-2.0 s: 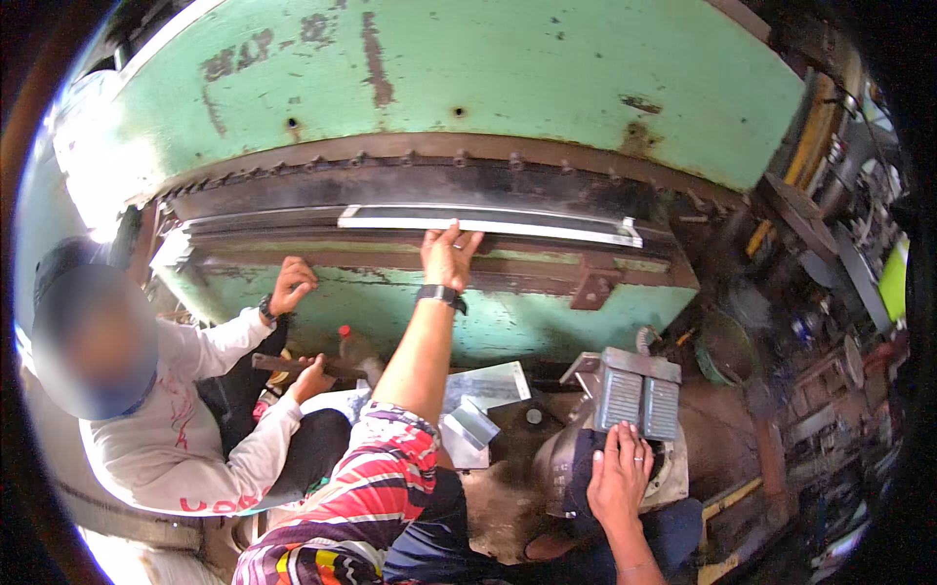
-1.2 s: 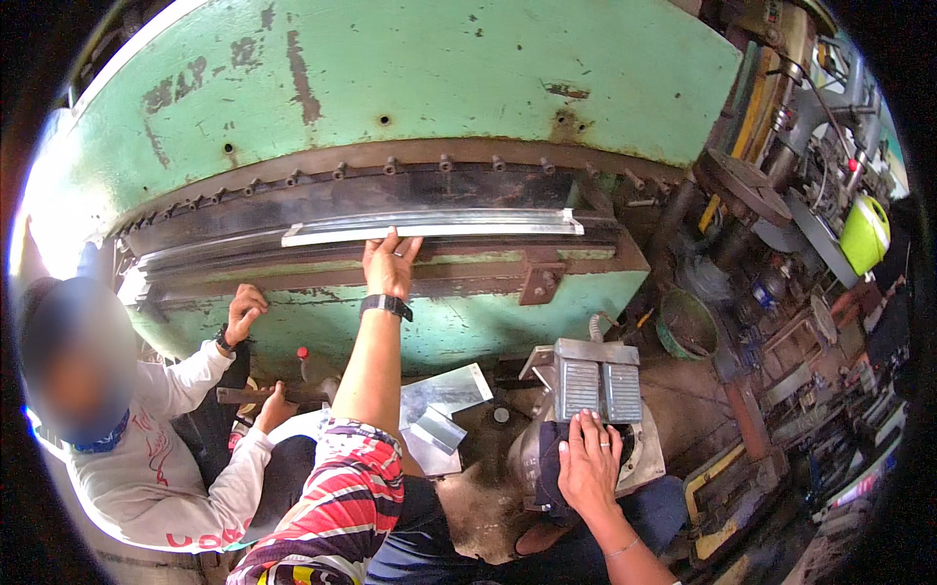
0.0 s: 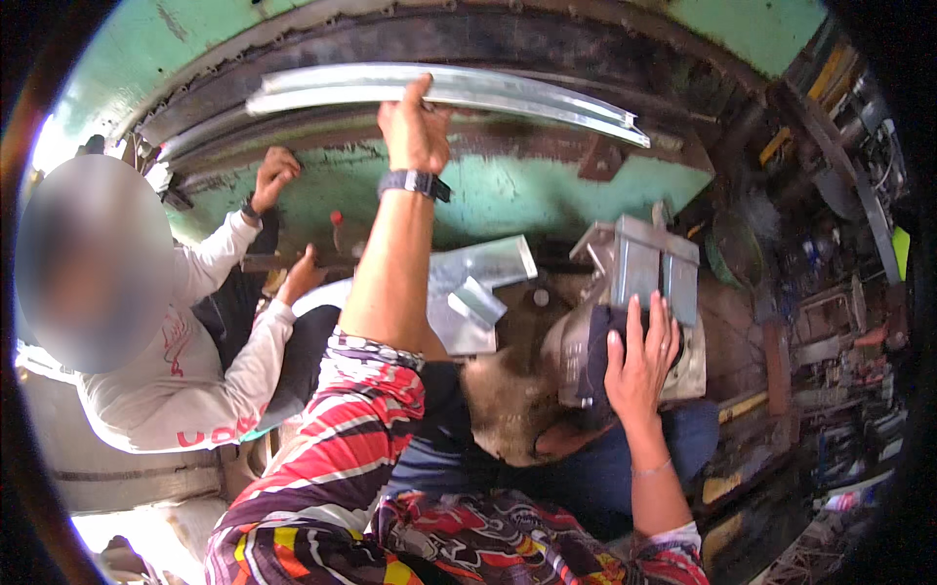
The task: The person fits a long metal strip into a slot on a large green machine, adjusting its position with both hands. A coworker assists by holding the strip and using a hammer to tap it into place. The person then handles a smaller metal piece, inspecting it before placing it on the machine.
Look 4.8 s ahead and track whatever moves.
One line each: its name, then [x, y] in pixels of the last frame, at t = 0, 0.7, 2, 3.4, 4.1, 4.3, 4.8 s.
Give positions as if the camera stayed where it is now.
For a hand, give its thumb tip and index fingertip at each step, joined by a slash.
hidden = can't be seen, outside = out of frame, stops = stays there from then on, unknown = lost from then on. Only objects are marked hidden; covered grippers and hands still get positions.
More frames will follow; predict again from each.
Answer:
long bent sheet-metal channel: [454, 88] [395, 115] [508, 188] [514, 147] [520, 140] stops
short bent sheet-metal piece: [477, 303] [477, 298] [690, 174] outside outside stops
left hand: [435, 82]/[424, 70] [414, 126]/[410, 117] [505, 227]/[492, 231] [504, 64]/[464, 33] [485, 58]/[466, 38] [479, 58]/[461, 37] [476, 60]/[459, 40]
right hand: [620, 338]/[642, 303] [477, 316]/[505, 280] [659, 209]/[681, 148] [529, 2]/outside [581, 55]/[554, 36] stops

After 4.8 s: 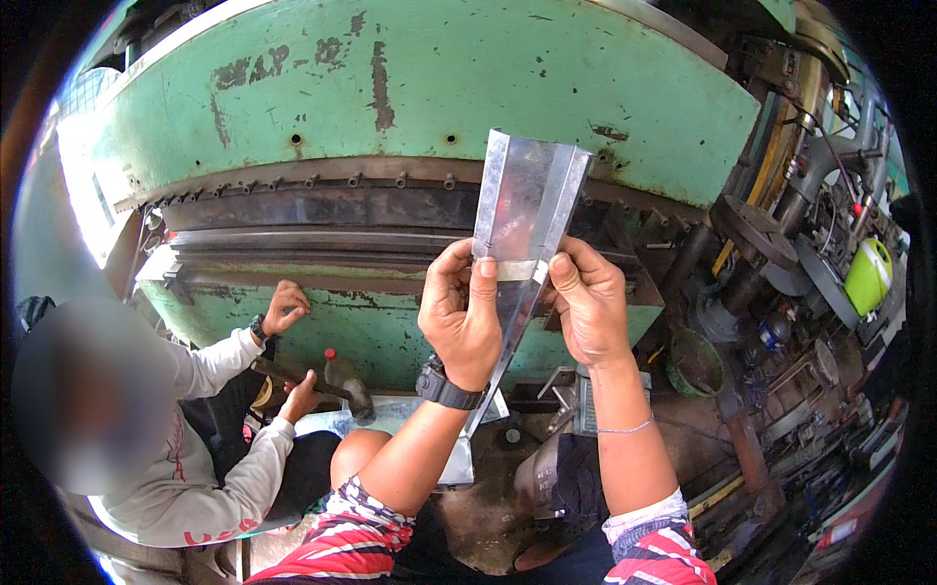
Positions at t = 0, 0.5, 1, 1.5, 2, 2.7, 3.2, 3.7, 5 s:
right hand: [554, 259]/[537, 238] [557, 259]/[536, 239] [560, 261]/[539, 238] [563, 263]/[541, 241] [567, 264]/[546, 239] [568, 264]/[537, 244] [568, 266]/[535, 254] [566, 269]/[533, 262] [554, 294]/[551, 263]

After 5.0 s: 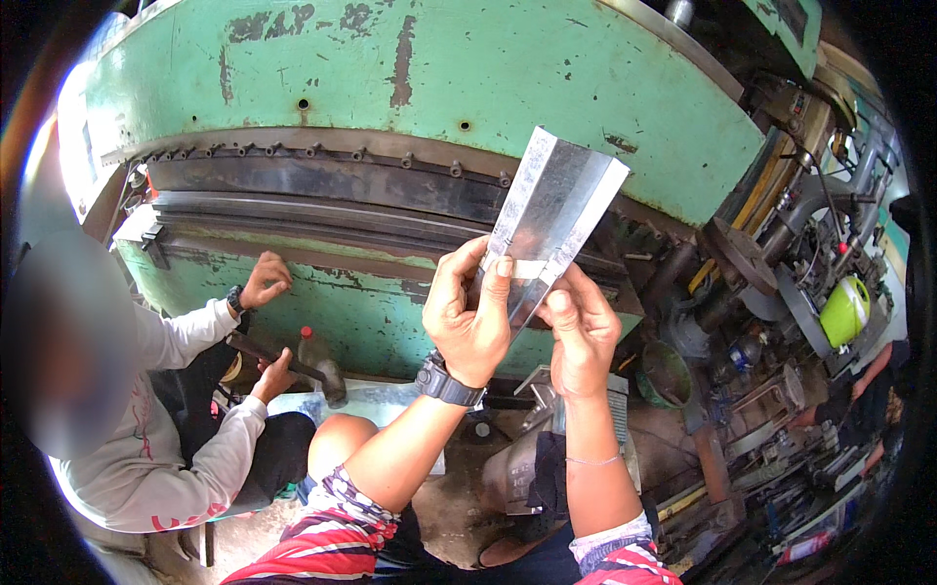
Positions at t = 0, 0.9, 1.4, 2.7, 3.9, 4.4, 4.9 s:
long bent sheet-metal channel: [521, 303] [491, 346] [519, 376] [405, 303] [445, 239] [446, 235] [448, 232]
short bent sheet-metal piece: [558, 202] [615, 187] [516, 456] [416, 454] stops
left hand: [501, 263]/[484, 239] [534, 294]/[517, 235] [575, 349]/[594, 334] [329, 225]/[326, 230] [393, 224]/[404, 235] [413, 224]/[414, 235] [412, 213]/[412, 228]
right hand: [555, 293]/[553, 262] [630, 201]/[610, 199] [536, 459]/[528, 464] [446, 355]/[450, 322] [490, 255]/[482, 248] [490, 246]/[483, 244] [485, 249]/[491, 233]

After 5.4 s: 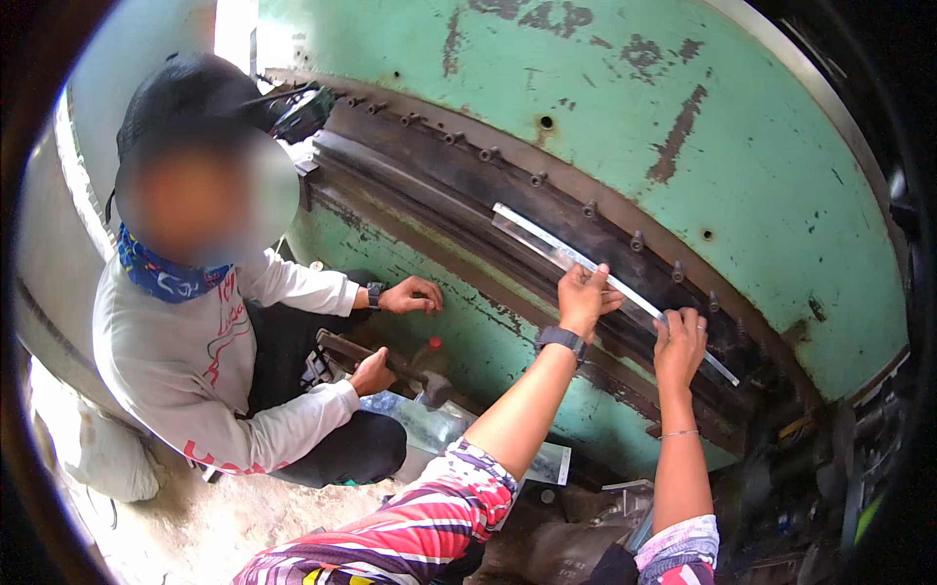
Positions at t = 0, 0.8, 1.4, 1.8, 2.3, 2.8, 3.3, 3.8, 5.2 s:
long bent sheet-metal channel: [627, 292] [623, 272] [625, 281] [620, 298] [599, 274] [582, 258] [572, 250] [590, 263] [590, 261]
left hand: [606, 265]/[600, 277] [651, 283]/[651, 287] [641, 283]/[639, 293] [596, 270]/[580, 269] [557, 237]/[553, 240] [544, 223]/[544, 229] [525, 217]/[526, 221] [549, 228]/[550, 234] [547, 226]/[548, 232]
right hand: [662, 322]/[670, 317] [689, 332]/[706, 310] [749, 504]/[774, 485] [727, 537]/[751, 523] [701, 568]/[721, 555] [653, 581]/[679, 559] [660, 568]/[670, 561] stops

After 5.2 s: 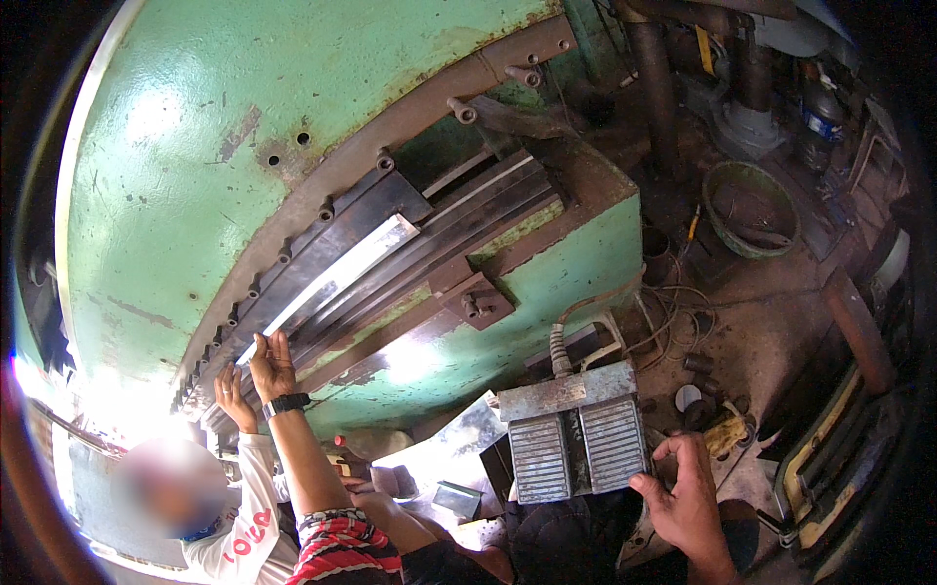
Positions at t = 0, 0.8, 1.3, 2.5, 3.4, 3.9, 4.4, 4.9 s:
long bent sheet-metal channel: [310, 295] [310, 296] [308, 299] [314, 295] [313, 294] [317, 291] [304, 311] [293, 319]
left hand: [254, 338]/[260, 337] [254, 338]/[260, 337] [258, 340]/[263, 340] [305, 304]/[302, 289] [305, 305]/[303, 290] [309, 304]/[305, 288] [331, 305]/[304, 283] [278, 319]/[287, 323]
right hand: [631, 481]/[665, 455] [632, 482]/[666, 455] [633, 482]/[667, 453] [630, 482]/[663, 450] [628, 480]/[662, 455] [636, 474]/[670, 443] [681, 430]/[688, 410] [673, 390]/[693, 374]

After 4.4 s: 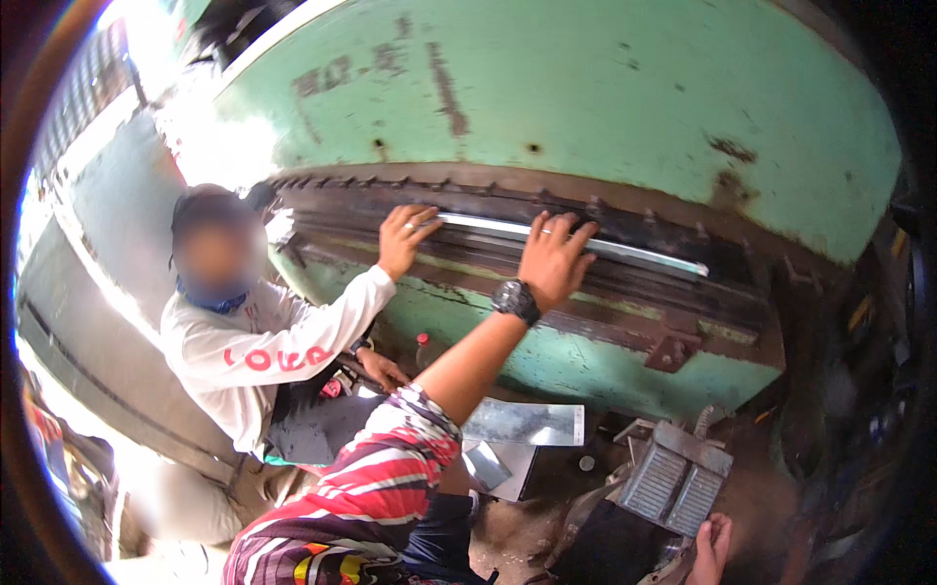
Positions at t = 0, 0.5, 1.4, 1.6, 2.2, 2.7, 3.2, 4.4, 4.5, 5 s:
long bent sheet-metal channel: [564, 238] [536, 230] [527, 226] [525, 225] [523, 222] [514, 223] [508, 228] [543, 238] [541, 239] [549, 227]
left hand: [588, 256]/[591, 224] [527, 218]/[510, 223] [532, 210]/[536, 221] [529, 208]/[536, 221] [531, 205]/[539, 217] [524, 208]/[531, 214] [501, 242]/[471, 220] [443, 231]/[446, 218] [442, 232]/[444, 219] [422, 232]/[421, 198]
right hand: [706, 523]/[709, 515] [730, 492]/[735, 493] [742, 486]/[748, 496] [743, 487]/[749, 498] [745, 491]/[750, 502] [742, 497]/[747, 509] [737, 513]/[741, 523] [469, 254]/[470, 219] [469, 255]/[469, 221] [494, 357]/[510, 316]

